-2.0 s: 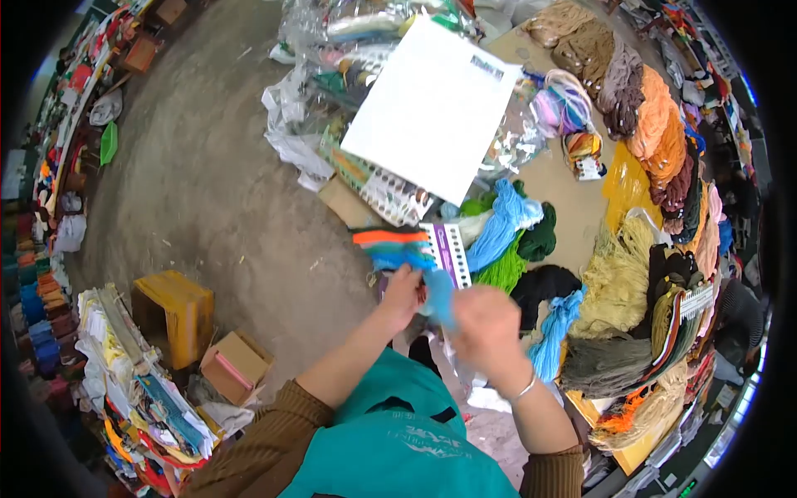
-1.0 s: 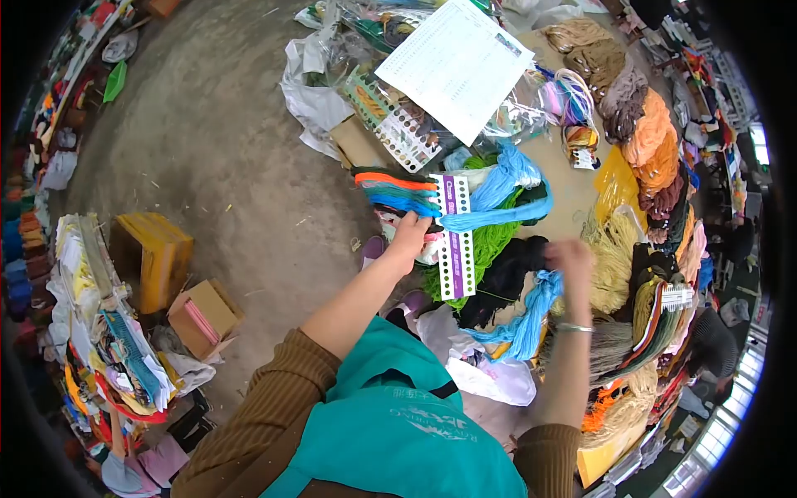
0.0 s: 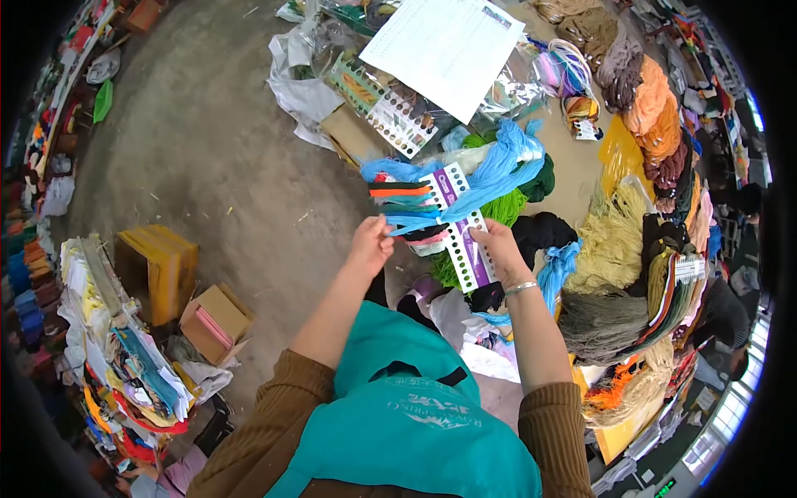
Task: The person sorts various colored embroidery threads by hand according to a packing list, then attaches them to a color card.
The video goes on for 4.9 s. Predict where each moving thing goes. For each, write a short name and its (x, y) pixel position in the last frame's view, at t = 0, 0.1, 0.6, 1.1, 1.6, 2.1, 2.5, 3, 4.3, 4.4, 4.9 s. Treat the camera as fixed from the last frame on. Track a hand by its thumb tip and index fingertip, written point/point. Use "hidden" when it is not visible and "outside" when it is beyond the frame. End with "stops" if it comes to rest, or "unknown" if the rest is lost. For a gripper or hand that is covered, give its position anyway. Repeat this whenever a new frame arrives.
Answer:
white and purple thread color card: (462, 227) (462, 227) (461, 225) (458, 218) (485, 192) (472, 204) stops
thin bunch of blue threads: (463, 208) (452, 215) (439, 221) (350, 250) (207, 289) (371, 250) (416, 252) (454, 308) hidden hidden hidden
light blue thread skein: (555, 276) (555, 276) (555, 276) (555, 276) (555, 276) (555, 276) (555, 276) (638, 323) (583, 408) (588, 411) (637, 368)
slim light blue thread skein: hidden hidden hidden hidden hidden (571, 269) (571, 269) (571, 269) (540, 251) (542, 256) (505, 256)
left hand: (381, 215)/(381, 223) (362, 220)/(363, 227) (353, 228)/(355, 233) (228, 275)/(232, 279) (157, 292)/(156, 296) (363, 236)/(367, 230) (414, 237)/(413, 234) (450, 337)/(454, 332) (557, 268)/(553, 259) (561, 272)/(557, 267) (563, 303)/(559, 299)
right hand: (471, 230)/(467, 229) (472, 230)/(468, 229) (470, 227)/(466, 226) (471, 222)/(467, 221) (500, 201)/(497, 198) (506, 220)/(507, 219) (562, 271)/(560, 271) (577, 298)/(579, 296) (583, 425)/(589, 406) (589, 427)/(597, 405) (594, 334)/(593, 315)

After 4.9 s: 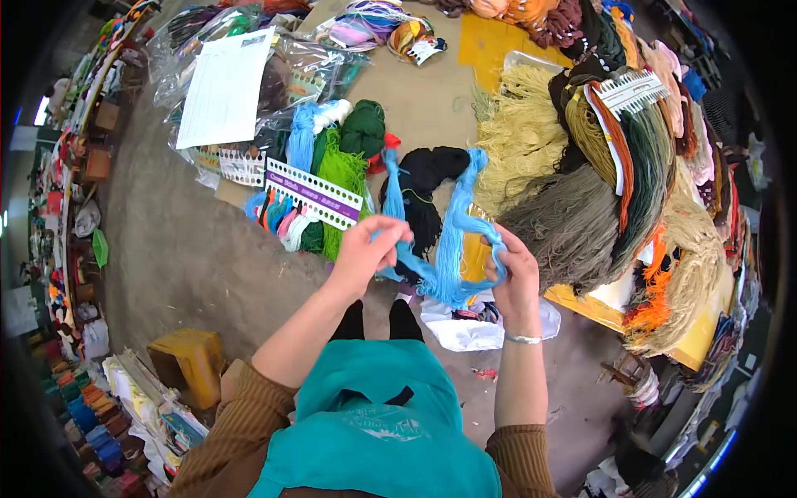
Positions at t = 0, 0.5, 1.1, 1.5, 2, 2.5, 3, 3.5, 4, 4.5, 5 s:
light blue thread skein: (479, 268) (290, 328) (181, 392) (167, 396) (167, 382) (181, 370) (162, 359) (163, 357) (199, 355) (222, 354) (313, 354)
left hand: (399, 233)/(403, 230) (322, 353)/(325, 336) (196, 387)/(186, 372) (180, 393)/(175, 376) (195, 382)/(185, 375) (200, 366)/(196, 356) (187, 359)/(181, 355) (167, 345)/(173, 341) (201, 358)/(202, 356) (226, 349)/(233, 347) (261, 343)/(273, 328)
right hand: (502, 249)/(493, 226) (338, 348)/(338, 338) (211, 380)/(210, 379) (199, 395)/(195, 395) (200, 384)/(183, 381) (207, 370)/(203, 364) (190, 358)/(172, 357) (184, 368)/(176, 345) (238, 355)/(222, 328) (278, 357)/(265, 312) (394, 355)/(368, 345)

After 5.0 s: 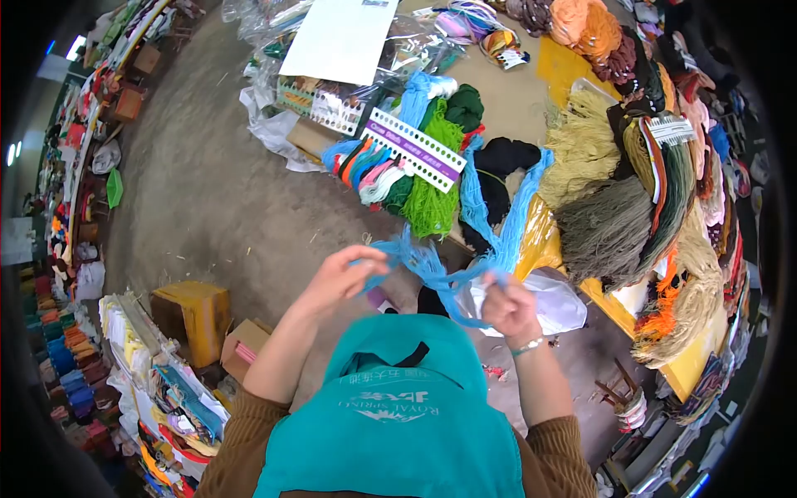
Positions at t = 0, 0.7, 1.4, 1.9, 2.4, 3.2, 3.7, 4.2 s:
thin bunch of blue threads: hidden (364, 267) (204, 282) (139, 287) (111, 222) (106, 118) (112, 67) (122, 29)
light blue thread skein: (442, 276) (522, 228) (317, 299) (151, 236) (115, 163) (124, 72) (132, 11) outside
thick light blue thread skein: (522, 208) (540, 191) (273, 260) (156, 245) (121, 183) (122, 85) (131, 25) outside
left hand: (372, 268)/(382, 257) (332, 283)/(346, 285) (274, 298)/(282, 288) (149, 260)/(154, 259) (108, 187)/(113, 188) (109, 99)/(112, 99) (113, 59)/(114, 60) (120, 25)/(124, 23)
right hand: (511, 286)/(486, 277) (547, 195)/(545, 197) (293, 309)/(298, 292) (150, 246)/(152, 247) (114, 171)/(116, 172) (121, 80)/(123, 80) (131, 7)/(133, 8) outside

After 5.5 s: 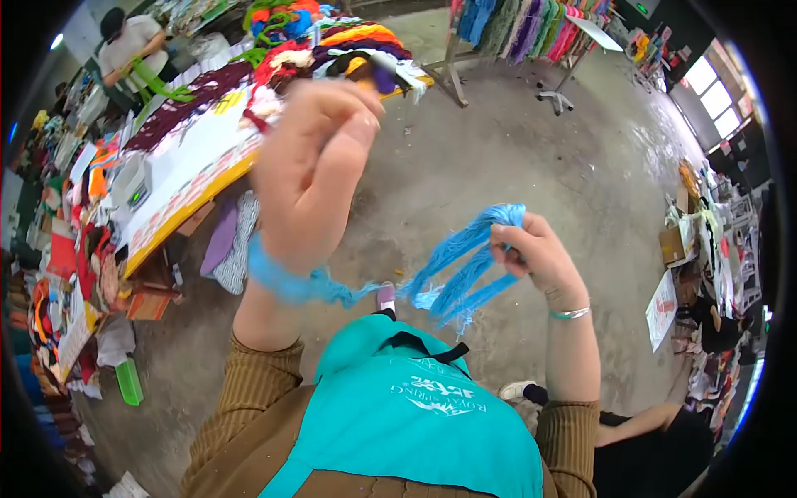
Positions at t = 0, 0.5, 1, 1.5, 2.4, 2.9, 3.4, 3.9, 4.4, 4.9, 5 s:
thin bunch of blue threads: (289, 281) (417, 74) (445, 33) outside outside outside outside outside outside outside outside
light blue thread skein: (496, 274) (564, 62) (538, 23) (505, 3) outside outside outside outside outside outside outside
thick light blue thread skein: (471, 245) (548, 70) (516, 24) outside outside outside outside outside outside outside outside
left hand: (359, 124)/(366, 126) (554, 75)/(553, 69) (500, 39)/(490, 43) outside outside outside outside outside outside outside outside
right hand: (500, 229)/(504, 246) (559, 65)/(563, 72) (531, 17)/(535, 20) (499, 0)/(500, 5) outside outside outside outside outside outside outside

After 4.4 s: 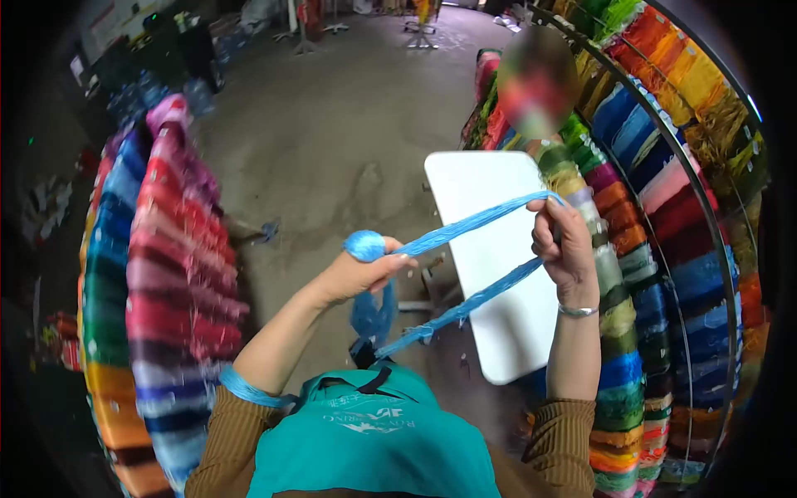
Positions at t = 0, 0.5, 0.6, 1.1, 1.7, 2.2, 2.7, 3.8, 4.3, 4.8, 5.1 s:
thin bunch of blue threads: (250, 392) (343, 141) (363, 133) (416, 139) (417, 79) (443, 83) (424, 65) (490, 471) outside hidden hidden
light blue thread skein: (536, 205) (549, 95) (547, 96) (544, 133) (508, 107) (504, 138) (505, 126) outside outside hidden hidden
thick light blue thread skein: (366, 253) (445, 96) (458, 100) (497, 133) (498, 113) (533, 106) (503, 88) outside outside hidden hidden
left hand: (406, 260)/(412, 268) (470, 105)/(473, 105) (482, 109)/(483, 111) (509, 137)/(503, 141) (492, 115)/(488, 116) (542, 107)/(536, 103) (506, 78)/(507, 88) outside unknown
right hand: (551, 200)/(531, 209) (563, 95)/(552, 97) (558, 92)/(549, 94) (557, 113)/(549, 113) (527, 105)/(533, 102) (517, 120)/(511, 122) (512, 131)/(501, 132) outside outside unknown

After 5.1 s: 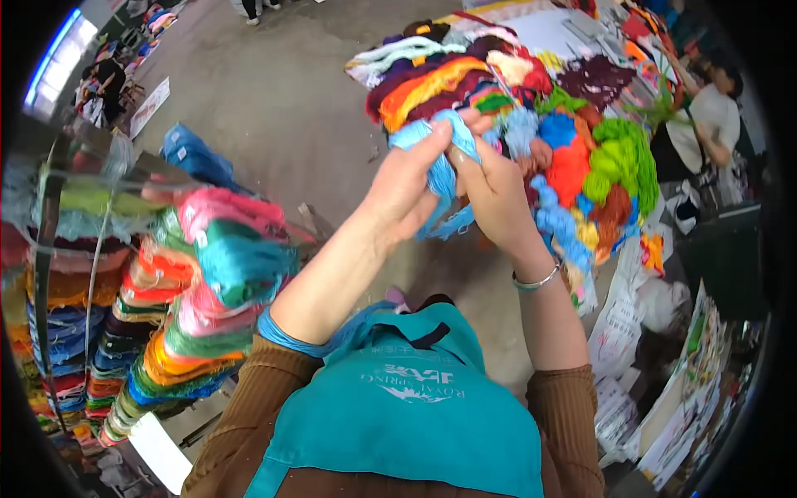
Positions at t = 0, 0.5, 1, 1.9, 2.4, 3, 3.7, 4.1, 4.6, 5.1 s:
thin bunch of blue threads: (299, 345) (279, 107) (230, 51) outside outside outside outside outside outside outside
light blue thread skein: (458, 139) (361, 13) outside outside outside outside outside outside outside outside
thick light blue thread skein: (430, 156) (351, 14) outside outside outside outside outside outside outside outside
left hand: (443, 119)/(474, 116) outside outside/(313, 4) outside outside outside outside outside outside outside
right hand: (457, 156)/(453, 160) (363, 17)/(369, 1) outside outside outside outside outside outside outside outside

